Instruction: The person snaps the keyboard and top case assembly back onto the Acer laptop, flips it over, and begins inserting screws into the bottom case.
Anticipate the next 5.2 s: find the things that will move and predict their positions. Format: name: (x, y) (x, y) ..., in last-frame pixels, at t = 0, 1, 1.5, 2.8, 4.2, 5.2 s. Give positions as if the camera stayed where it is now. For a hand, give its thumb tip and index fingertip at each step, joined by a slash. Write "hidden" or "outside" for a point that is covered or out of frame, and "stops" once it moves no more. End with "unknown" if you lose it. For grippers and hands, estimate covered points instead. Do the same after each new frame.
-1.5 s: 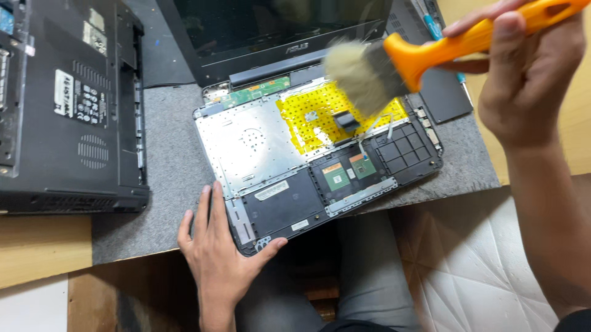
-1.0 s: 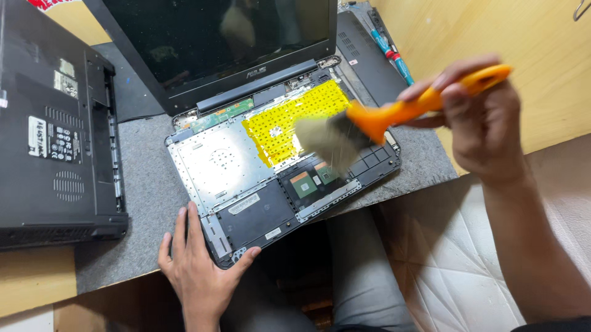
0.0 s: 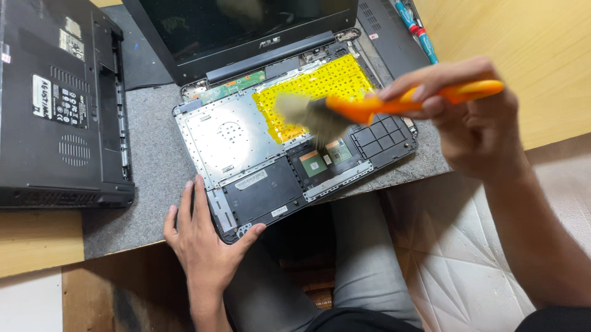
orange-handled paintbrush: (365, 108) (285, 48) (318, 49) (422, 42) (203, 69) (385, 49)
laptop keyboard and top case assembly: (294, 140) (298, 143) (297, 136) (303, 131) stops
left hand: (264, 230)/(199, 185) (265, 227)/(200, 183) (265, 225)/(201, 184) (308, 280)/(294, 285) (159, 257)/(177, 238) (278, 72)/(285, 69)
right hand: (433, 99)/(426, 96) (302, 59)/(298, 42) (368, 34)/(368, 25) (500, 26)/(492, 29) (220, 51)/(225, 48) (345, 86)/(340, 80)

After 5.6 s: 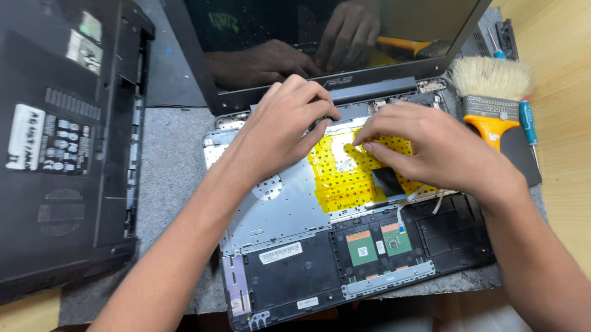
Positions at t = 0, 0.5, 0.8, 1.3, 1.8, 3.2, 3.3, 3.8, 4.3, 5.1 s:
laptop keyboard and top case assembly: (349, 207) (347, 210) (347, 210) (343, 206) (337, 206) stops
white ribbon cable with blue tip: (417, 193) (417, 193) (417, 193) (417, 193) (422, 195) (425, 192) (425, 192) (425, 192) (425, 191) (415, 218)
right hand: (368, 158)/(360, 149) (381, 178)/(384, 172) (390, 181)/(386, 175) (443, 199)/(440, 178) (414, 248)/(402, 233) (413, 244)/(407, 233) (414, 243)/(407, 233) (411, 245)/(408, 234) (422, 247)/(417, 234) (426, 223)/(427, 211)

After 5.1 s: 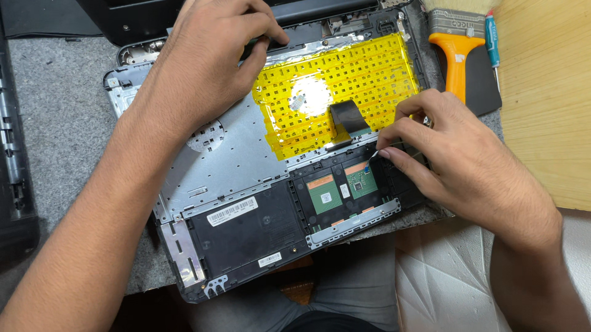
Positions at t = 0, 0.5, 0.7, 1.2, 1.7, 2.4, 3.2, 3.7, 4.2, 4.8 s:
laptop keyboard and top case assembly: (284, 152) (283, 151) (281, 152) (281, 152) (281, 153) (285, 158) (285, 158) (285, 158) (285, 158) (332, 157)
white ribbon cable with blue tip: (375, 155) (372, 155) (376, 151) (379, 152) (421, 131) (379, 136) (348, 131) (14, 26) (78, 140) (75, 146)
left hand: (260, 45)/(282, 48) (261, 45)/(281, 47) (259, 45)/(281, 47) (259, 46)/(281, 47) (261, 44)/(282, 46) (344, 151)/(344, 126) (319, 109)/(316, 111) (62, 143)/(85, 156) (73, 209)/(93, 225) (271, 273)/(186, 198)
right hand: (386, 159)/(387, 145) (382, 156)/(384, 149) (374, 170)/(377, 155) (371, 169)/(373, 163) (394, 143)/(398, 145) (357, 142)/(358, 136) (371, 128)/(370, 119) (366, 124)/(358, 118) (363, 123)/(355, 119) (408, 135)/(400, 128)

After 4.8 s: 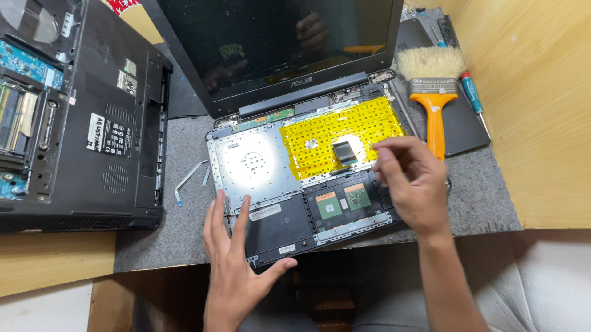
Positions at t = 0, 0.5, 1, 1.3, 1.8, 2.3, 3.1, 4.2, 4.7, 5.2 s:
laptop keyboard and top case assembly: (323, 173) (322, 170) (317, 169) (318, 168) (333, 168) (337, 172) (320, 181) (325, 181) (290, 176) (279, 150)
left hand: (286, 258)/(237, 199) (263, 205)/(242, 169) (245, 201)/(237, 173) (246, 205)/(218, 172) (240, 214)/(213, 189) (246, 224)/(233, 190) (245, 229)/(241, 231) (243, 231)/(228, 187) (249, 226)/(235, 187) (241, 219)/(177, 170)
right hand: (380, 159)/(375, 155) (392, 233)/(395, 203) (408, 217)/(408, 188) (405, 183)/(416, 154) (415, 178)/(436, 164) (420, 176)/(430, 157) (403, 178)/(419, 161) (408, 169)/(405, 155) unknown

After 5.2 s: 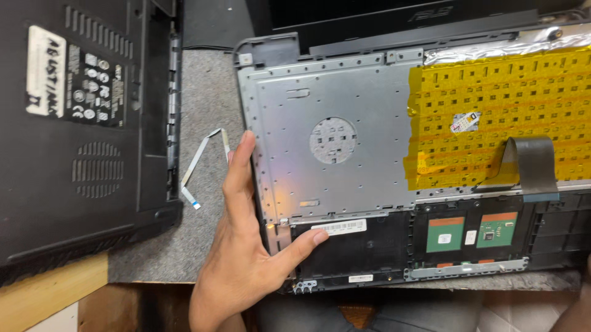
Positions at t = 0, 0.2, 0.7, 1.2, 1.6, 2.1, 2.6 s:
laptop keyboard and top case assembly: (439, 161) (455, 164) (445, 157) (443, 154) (469, 211) (429, 199) (546, 313)
left hand: (322, 238)/(245, 145) (317, 248)/(196, 154) (297, 255)/(162, 181) (290, 255)/(180, 165) outside/(221, 207) (286, 249)/(235, 201) outside

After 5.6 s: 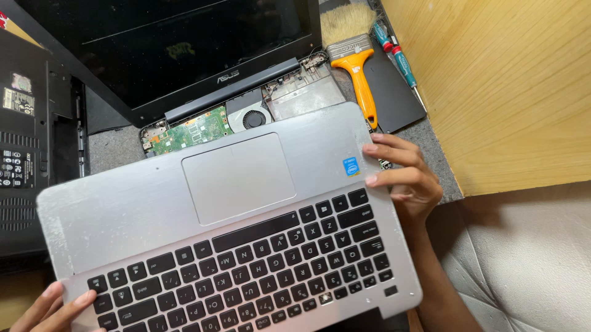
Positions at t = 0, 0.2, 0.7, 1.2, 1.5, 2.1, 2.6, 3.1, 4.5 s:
orange-handled paintbrush: (354, 65) (354, 65) (354, 65) (354, 65) (354, 65) (354, 65) (354, 65) (354, 65) (289, 132)
laptop keyboard and top case assembly: (235, 235) (264, 252) (258, 164) (253, 167) (246, 167) (234, 169) (232, 175) (225, 174) (200, 178)
right hand: (376, 199)/(372, 189) (391, 183)/(376, 172) (371, 146)/(375, 145) (365, 151)/(370, 145) (368, 155)/(376, 145) (290, 181)/(289, 144) (310, 108)/(304, 89) (359, 94)/(371, 93) (365, 136)/(371, 124)

